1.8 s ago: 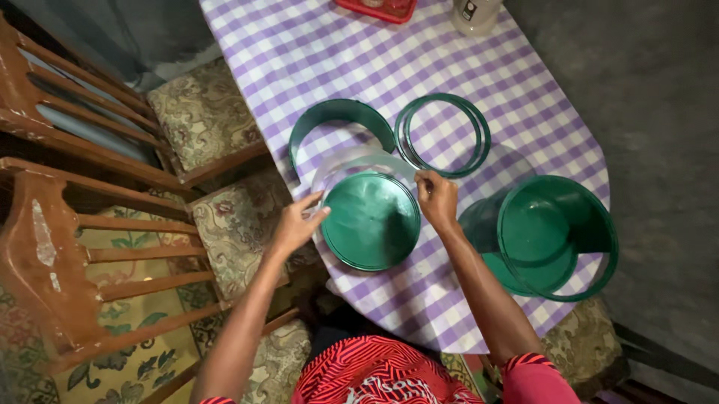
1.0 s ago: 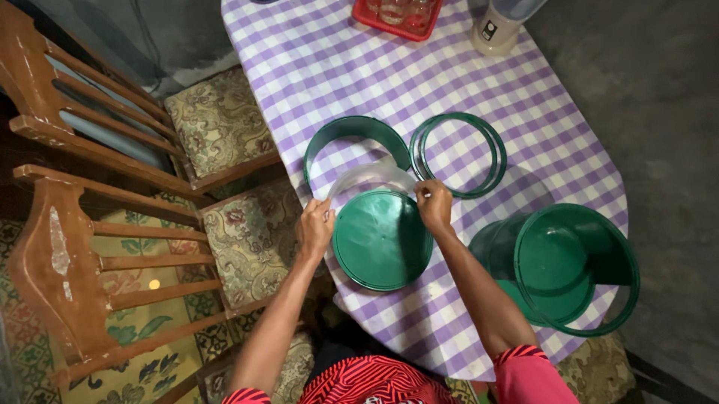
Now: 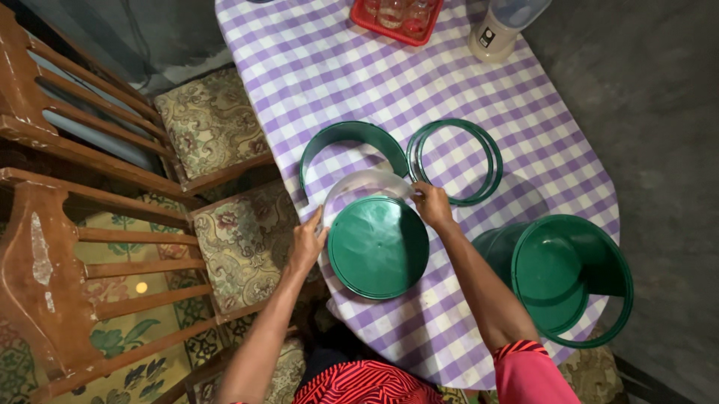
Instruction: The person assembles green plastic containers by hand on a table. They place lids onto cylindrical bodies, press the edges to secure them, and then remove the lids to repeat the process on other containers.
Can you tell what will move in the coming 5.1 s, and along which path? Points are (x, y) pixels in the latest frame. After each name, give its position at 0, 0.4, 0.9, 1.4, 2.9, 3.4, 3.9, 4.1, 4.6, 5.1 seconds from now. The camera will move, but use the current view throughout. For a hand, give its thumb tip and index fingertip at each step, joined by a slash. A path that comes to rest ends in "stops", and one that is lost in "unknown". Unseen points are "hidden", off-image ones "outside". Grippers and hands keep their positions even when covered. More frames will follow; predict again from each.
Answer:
translucent curved plastic panel: (364, 181) (361, 180) (358, 178) (361, 176) (377, 193) stops
green curved wall panel: (584, 238) (584, 238) (584, 238) (584, 238) (585, 242) (587, 241) (587, 243) (582, 243) (582, 238) (544, 226)
green cylindrical container body: (534, 275) (534, 275) (534, 275) (534, 275) (547, 286) stops
left hand: (329, 228)/(320, 205) (327, 226)/(316, 202) (321, 228)/(314, 220) (317, 226)/(310, 204) (498, 280)/(498, 238) (499, 273)/(498, 238) (500, 275)/(497, 237) (498, 276)/(494, 239) (501, 304)/(496, 252) (502, 305)/(497, 233)
right hand: (414, 197)/(412, 187) (409, 195)/(407, 188) (408, 191)/(413, 183) (416, 198)/(420, 184) (503, 286)/(515, 268) (501, 283)/(511, 266) (505, 282)/(514, 266) (504, 279)/(519, 264) (503, 259)/(515, 250) (504, 299)/(510, 284)

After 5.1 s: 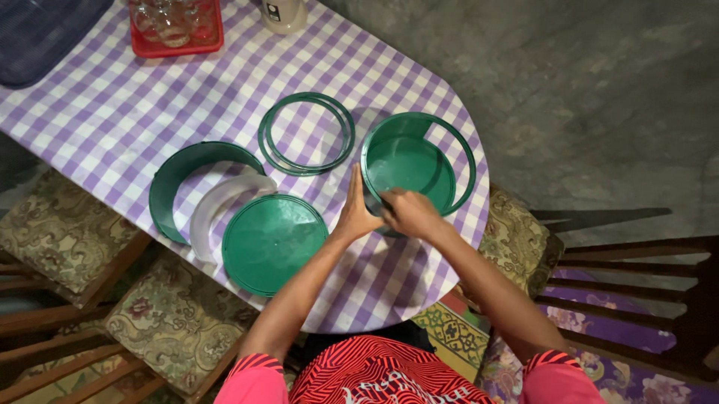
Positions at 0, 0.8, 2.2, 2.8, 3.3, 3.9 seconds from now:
green curved wall panel: (382, 137) (382, 141) (381, 140) (369, 203) (407, 208) (415, 212)
left hand: (393, 219)/(354, 165) (383, 209)/(357, 165) (400, 215)/(361, 173) (381, 218)/(342, 170) (389, 214)/(347, 164) (390, 212)/(348, 164)
right hand: (383, 214)/(382, 200) (377, 204)/(386, 202) (366, 184)/(380, 170) (388, 209)/(386, 196) (372, 206)/(377, 195) (369, 206)/(382, 201)

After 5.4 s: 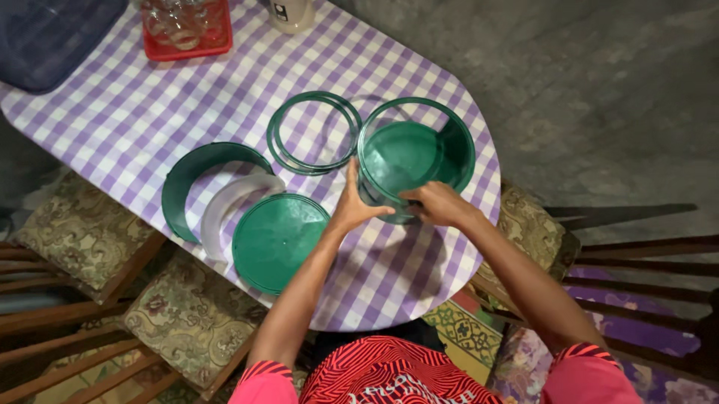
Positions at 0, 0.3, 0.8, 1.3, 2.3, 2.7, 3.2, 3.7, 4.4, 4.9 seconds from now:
green plastic rim ring: (416, 151) (421, 151) (425, 146) (428, 156) (320, 124) (309, 116) (298, 116) (298, 122) stops
green curved wall panel: (449, 174) (454, 173) (425, 205) stops
green cylindrical container body: (407, 168) (410, 167) (409, 165) (411, 167) (389, 176) stops
pair of stacked green rings: (315, 132) (315, 132) (315, 132) (315, 132) (315, 132) (315, 132) (315, 132) (297, 129) stops
left hand: (392, 212)/(352, 157) (397, 207)/(373, 163) (393, 204)/(370, 162) (391, 202)/(372, 164) (281, 154)/(278, 143) (267, 143)/(265, 133) (268, 132)/(246, 117) (268, 138)/(253, 126) (262, 139)/(242, 132) (264, 144)/(245, 132)
right hand: (412, 212)/(400, 198) (397, 205)/(394, 192) (387, 199)/(392, 196) (382, 197)/(396, 200) (333, 173)/(332, 155) (362, 103)/(365, 88) (347, 97)/(346, 88) (341, 112)/(349, 105) (334, 111)/(338, 107) (334, 113)/(341, 110)

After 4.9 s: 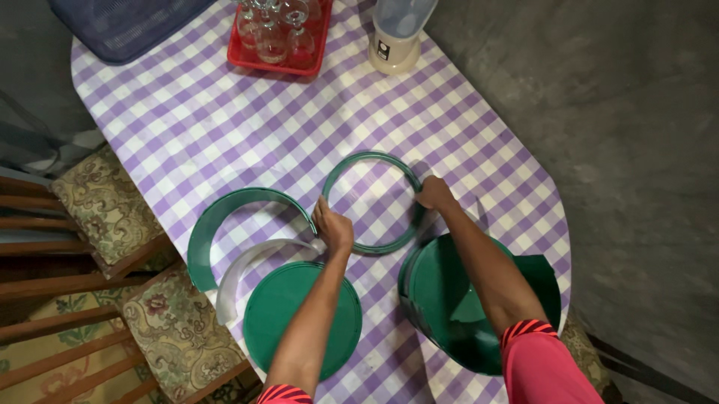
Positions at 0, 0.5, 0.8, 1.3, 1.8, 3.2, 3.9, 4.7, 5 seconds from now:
green curved wall panel: (485, 350) (485, 350) (485, 350) (514, 335) (515, 312) (517, 314) (530, 300) (528, 298) (538, 306)
green cylindrical container body: (449, 291) (449, 291) (449, 291) (464, 285) (465, 285) (460, 331) (476, 336) stops
left hand: (335, 214)/(320, 196) (334, 218)/(320, 196) (354, 224)/(337, 200) (424, 280)/(417, 253) (421, 292)/(411, 282) (417, 329)/(411, 303) (429, 331)/(425, 298) stops
right hand: (417, 195)/(425, 194) (420, 194)/(423, 189) (428, 194)/(432, 180) (530, 260)/(541, 244) (552, 308)/(558, 286) (484, 307)/(480, 284) (426, 308)/(433, 323) (424, 303)/(437, 306) (435, 311)/(432, 321)

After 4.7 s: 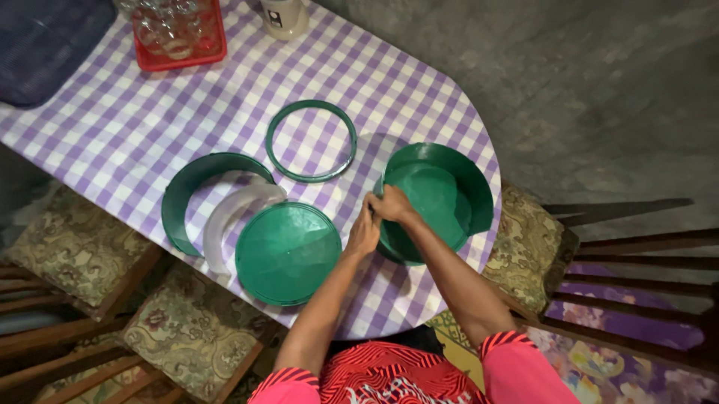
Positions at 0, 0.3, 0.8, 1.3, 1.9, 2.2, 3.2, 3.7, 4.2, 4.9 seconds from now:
left hand: (380, 211)/(368, 192) (377, 212)/(369, 191) (377, 209)/(362, 191) (433, 245)/(434, 226) (467, 240)/(469, 212) (465, 241)/(469, 214) (465, 240)/(466, 213) (454, 217)/(451, 181) stops
right hand: (368, 194)/(383, 197) (377, 193)/(379, 205) (373, 205)/(393, 210) (462, 234)/(477, 247) (467, 225)/(467, 226) (467, 228)/(467, 223) (465, 229)/(472, 230) (465, 182)/(470, 162) (469, 186)/(470, 176) (473, 185)/(473, 177)

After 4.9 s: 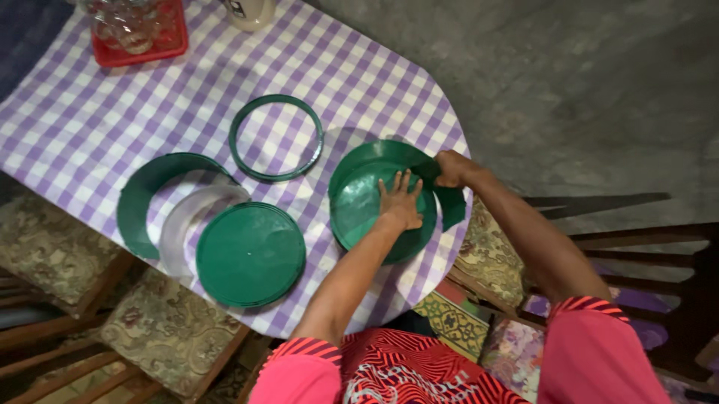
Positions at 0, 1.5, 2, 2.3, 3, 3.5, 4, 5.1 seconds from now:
green curved wall panel: (404, 155) (412, 156) (411, 151) (402, 149) (384, 148) (383, 151) (354, 136) (317, 174)
green cylindrical container body: (381, 209) (381, 208) (380, 206) (378, 207) (374, 208) (371, 209) (373, 208) (352, 220)
left hand: (420, 219)/(420, 179) (433, 217)/(422, 179) (433, 216)/(420, 176) (422, 210)/(406, 174) (397, 204)/(384, 168) (397, 205)/(385, 167) (400, 200)/(384, 166) (233, 202)/(245, 197)
right hand: (440, 182)/(441, 174) (452, 191)/(442, 181) (446, 185)/(441, 172) (423, 164)/(418, 144) (379, 154)/(379, 147) (379, 150)/(377, 144) (351, 133)/(347, 129) (300, 175)/(297, 171)

